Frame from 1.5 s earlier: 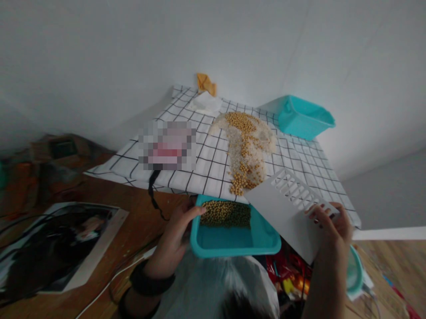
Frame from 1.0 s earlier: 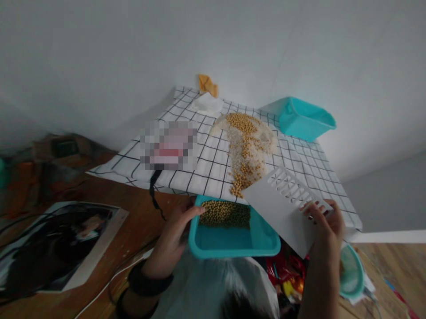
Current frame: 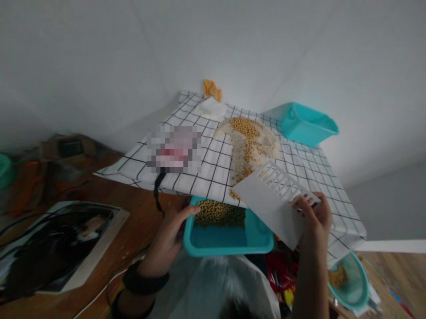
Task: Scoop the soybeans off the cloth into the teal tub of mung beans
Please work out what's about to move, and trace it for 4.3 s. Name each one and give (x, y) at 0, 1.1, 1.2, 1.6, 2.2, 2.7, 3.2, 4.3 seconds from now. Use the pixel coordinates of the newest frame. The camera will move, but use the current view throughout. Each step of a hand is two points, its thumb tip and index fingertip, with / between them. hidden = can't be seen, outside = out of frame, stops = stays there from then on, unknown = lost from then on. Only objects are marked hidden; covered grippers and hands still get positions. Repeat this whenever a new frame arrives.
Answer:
white slotted plastic scraper: (277, 199) (284, 203) (282, 199) (277, 194) (276, 199) (259, 190) (296, 205) (310, 204)
right hand: (300, 197)/(306, 203) (306, 199)/(315, 204) (304, 197)/(312, 202) (299, 190)/(306, 195) (302, 196)/(309, 202) (284, 188)/(291, 194) (320, 203)/(327, 210) (337, 208)/(343, 214)

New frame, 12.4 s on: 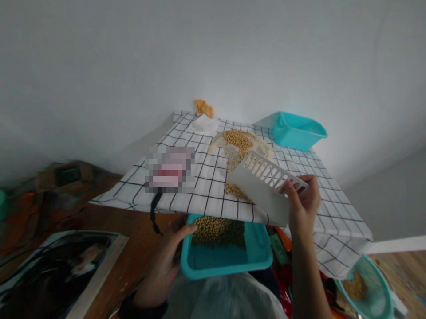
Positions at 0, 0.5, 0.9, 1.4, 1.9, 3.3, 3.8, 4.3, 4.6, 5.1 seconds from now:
white slotted plastic scraper: (268, 184) (268, 186) (281, 200) (287, 210) (280, 207) (274, 200) (272, 198) (270, 196) (274, 200) (273, 200)
left hand: (201, 244)/(202, 220) (197, 229)/(205, 219) (204, 240)/(209, 230) unknown
right hand: (287, 181)/(293, 187) (289, 184)/(297, 190) (304, 202)/(312, 208) (312, 209)/(319, 215) (303, 205)/(311, 210) (297, 196)/(304, 202) (293, 195)/(301, 201) (292, 194)/(299, 199) (297, 197)/(304, 203) (294, 196)/(302, 202)

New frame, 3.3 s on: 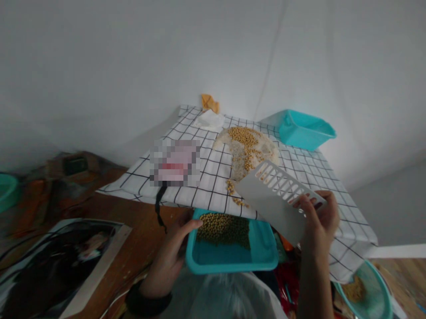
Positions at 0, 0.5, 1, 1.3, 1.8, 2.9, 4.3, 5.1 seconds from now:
white slotted plastic scraper: (279, 198) (277, 196) (275, 195) (279, 198) (278, 199) (263, 191) (262, 193) (263, 204)
left hand: (205, 234)/(207, 221) (208, 237)/(208, 221) (207, 233)/(210, 223) (204, 237)/(204, 227) (209, 239)/(210, 225) (195, 217)/(201, 210) (198, 242)/(198, 226) (194, 221)/(200, 211)
right hand: (304, 196)/(310, 202) (300, 194)/(307, 201) (298, 193)/(305, 199) (304, 197)/(310, 203) (301, 195)/(308, 202) (283, 183)/(288, 188) (282, 186)/(287, 190) (281, 203)/(295, 217)

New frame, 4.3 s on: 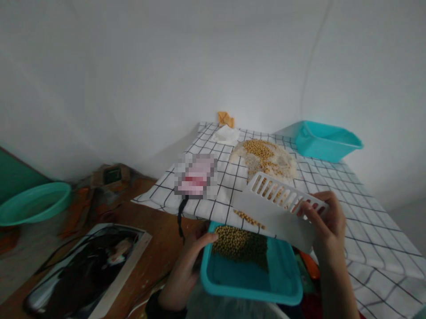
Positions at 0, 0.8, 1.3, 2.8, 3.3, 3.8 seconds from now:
teal plastic tub of beans: (249, 264) (249, 262) (253, 265) (265, 276) (268, 283) (265, 280)
white slotted plastic scraper: (281, 209) (283, 221) (349, 238) (340, 243) (326, 228) (324, 233)
left hand: (217, 257)/(216, 239) (213, 234)/(218, 224) (221, 250)/(225, 238) (229, 268)/(227, 245) (231, 243)/(236, 245) (231, 260)/(233, 243)
right hand: (303, 202)/(310, 207) (303, 222)/(320, 238) (392, 249)/(407, 266) (383, 249)/(389, 263) (360, 226)/(367, 239) (358, 230)/(368, 243)

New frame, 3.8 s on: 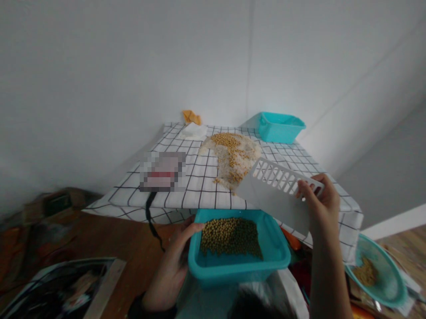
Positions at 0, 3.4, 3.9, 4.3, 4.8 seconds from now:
teal plastic tub of beans: (238, 245) (223, 239) (232, 245) (238, 244) (237, 244)
white slotted plastic scraper: (280, 192) (295, 178) (285, 181) (279, 179) (288, 182)
left hand: (204, 236)/(207, 224) (189, 235)/(192, 224) (199, 251)/(197, 230) (202, 241)/(202, 226) (203, 249)/(201, 227)
right hand: (299, 181)/(307, 189) (318, 173)/(324, 183) (306, 173)/(310, 182) (297, 171)/(301, 180) (310, 175)/(318, 186)

